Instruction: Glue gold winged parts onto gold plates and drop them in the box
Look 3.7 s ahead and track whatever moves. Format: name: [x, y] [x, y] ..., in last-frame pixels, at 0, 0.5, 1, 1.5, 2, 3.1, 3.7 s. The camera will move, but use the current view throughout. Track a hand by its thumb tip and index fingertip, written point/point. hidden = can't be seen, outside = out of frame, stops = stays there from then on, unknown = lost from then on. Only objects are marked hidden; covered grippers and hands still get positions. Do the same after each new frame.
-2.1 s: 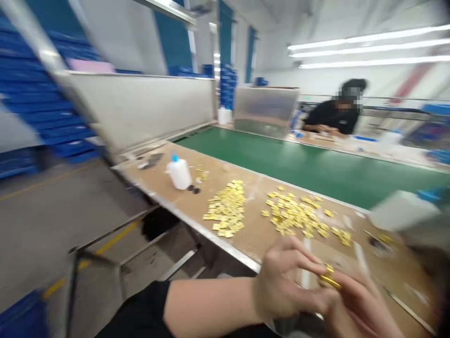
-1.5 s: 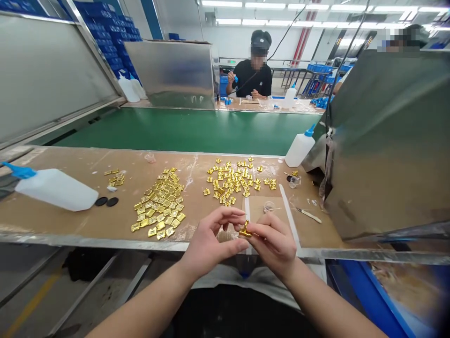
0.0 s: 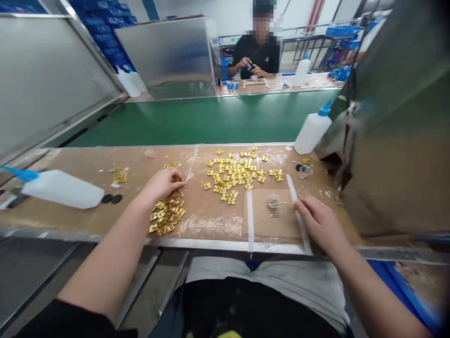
gold rectangular plate: [179, 180] [236, 197] [261, 213] stops
thin glue applicator stick: [279, 203] [281, 201] [283, 199] [276, 214] stops
left hand: [187, 183]/[182, 182] [238, 191]/[237, 188] [270, 222]/[265, 211] stops
right hand: [295, 203]/[299, 215] [277, 197]/[285, 207] [290, 193]/[301, 207] [282, 208]/[291, 224] [280, 208]/[291, 224] [281, 205]/[293, 221] [279, 208]/[291, 223]

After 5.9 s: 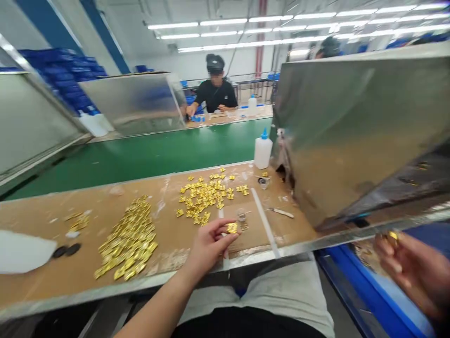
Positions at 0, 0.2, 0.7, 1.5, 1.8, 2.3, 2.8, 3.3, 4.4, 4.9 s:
gold rectangular plate: [231, 228] [238, 235] [227, 248] [221, 245] [220, 244] [221, 243] [205, 239] [199, 238] [197, 252] [197, 251]
gold ring-shaped winged part: [392, 238] [300, 255] [244, 232] [235, 229] [233, 229] [228, 233] [222, 214] hidden [216, 236] [209, 236]
left hand: [238, 234]/[235, 223] [244, 242]/[244, 228] [233, 256]/[234, 238] [227, 252]/[226, 240] [228, 250]/[223, 240] [227, 250]/[218, 242] [212, 241]/[203, 237] [204, 243]/[202, 230] [200, 261]/[203, 242] [204, 259]/[202, 243]
right hand: [380, 233]/[383, 238] [301, 257]/[305, 269] [247, 233]/[243, 238] [243, 236]/[234, 234] [243, 237]/[234, 233] [231, 263]/[224, 237] [244, 250]/[235, 237] [229, 207]/[228, 208] [219, 233]/[220, 231] [212, 233]/[213, 233]

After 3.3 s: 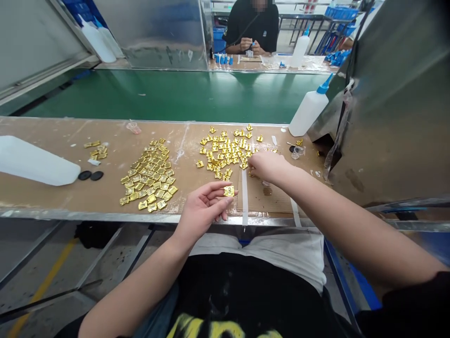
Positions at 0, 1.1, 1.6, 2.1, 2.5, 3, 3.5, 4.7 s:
gold rectangular plate: [229, 192] [237, 205] [235, 203] [238, 204] [230, 198] [239, 203] [241, 211] [245, 214]
gold ring-shaped winged part: hidden [269, 193] [261, 191] [258, 193] [262, 196] [256, 209] [252, 209] [245, 218]
left hand: [235, 197]/[231, 185] [242, 214]/[243, 195] [244, 213]/[240, 197] [242, 211]/[250, 199] [239, 207]/[231, 195] [242, 210]/[245, 192] [242, 204]/[253, 213] [248, 219]/[249, 230]
right hand: [256, 170]/[254, 170] [267, 191]/[262, 189] [259, 189]/[254, 190] [256, 190]/[252, 191] [258, 194]/[253, 195] [254, 204]/[253, 204] [248, 205]/[247, 202] [254, 213]/[244, 211]

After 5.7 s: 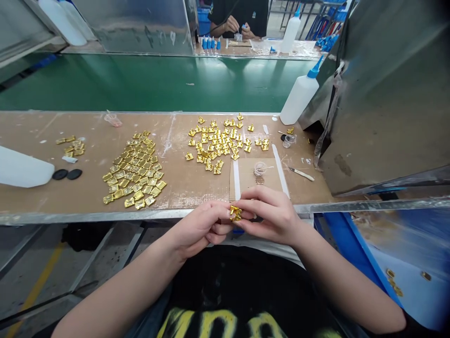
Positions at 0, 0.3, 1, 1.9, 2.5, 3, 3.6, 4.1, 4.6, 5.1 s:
gold rectangular plate: [236, 214] [253, 197] [248, 210] [248, 203] [251, 205] hidden hidden hidden hidden hidden
gold ring-shaped winged part: [236, 211] [254, 191] [248, 202] [248, 195] [249, 198] hidden hidden hidden hidden hidden
gold rectangular plate: hidden hidden hidden hidden hidden hidden hidden [162, 169] [217, 161] [247, 178]
left hand: [238, 215]/[241, 223] [234, 213]/[221, 205] [242, 212]/[234, 222] [239, 204]/[229, 218] [244, 208]/[231, 213] [206, 191]/[214, 186] [173, 165]/[176, 165] [168, 168]/[162, 170] [223, 164]/[223, 160] [254, 184]/[250, 176]
right hand: [238, 221]/[232, 207] [255, 201]/[250, 199] [251, 211]/[242, 213] [250, 201]/[240, 208] [254, 205]/[242, 212] [268, 192]/[260, 189] [267, 165]/[279, 178] [263, 163]/[272, 171] [260, 162]/[272, 170] [275, 162]/[277, 178]

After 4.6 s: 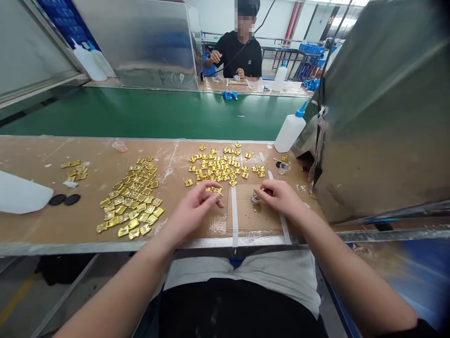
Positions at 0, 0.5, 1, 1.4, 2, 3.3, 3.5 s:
thin glue applicator stick: [263, 199] [263, 200] [254, 205] [254, 208] [263, 192] [252, 207] [251, 206]
gold rectangular plate: [214, 191] [244, 206] stops
left hand: [220, 194]/[221, 189] [250, 213]/[247, 204] [252, 215]/[247, 206] [250, 215]/[245, 206] [250, 214]/[242, 208] stops
right hand: [257, 190]/[268, 198] [270, 192]/[273, 207] [258, 199]/[263, 212] [259, 201]/[265, 214] [266, 188]/[275, 201] [257, 199]/[263, 212] [256, 199]/[262, 212]

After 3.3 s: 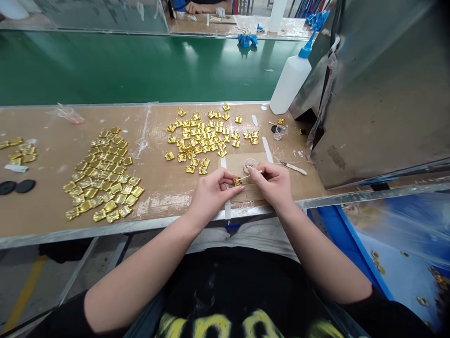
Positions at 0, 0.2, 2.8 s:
right hand: [250, 169]/[257, 182] [248, 169]/[255, 182] outside/[407, 227]

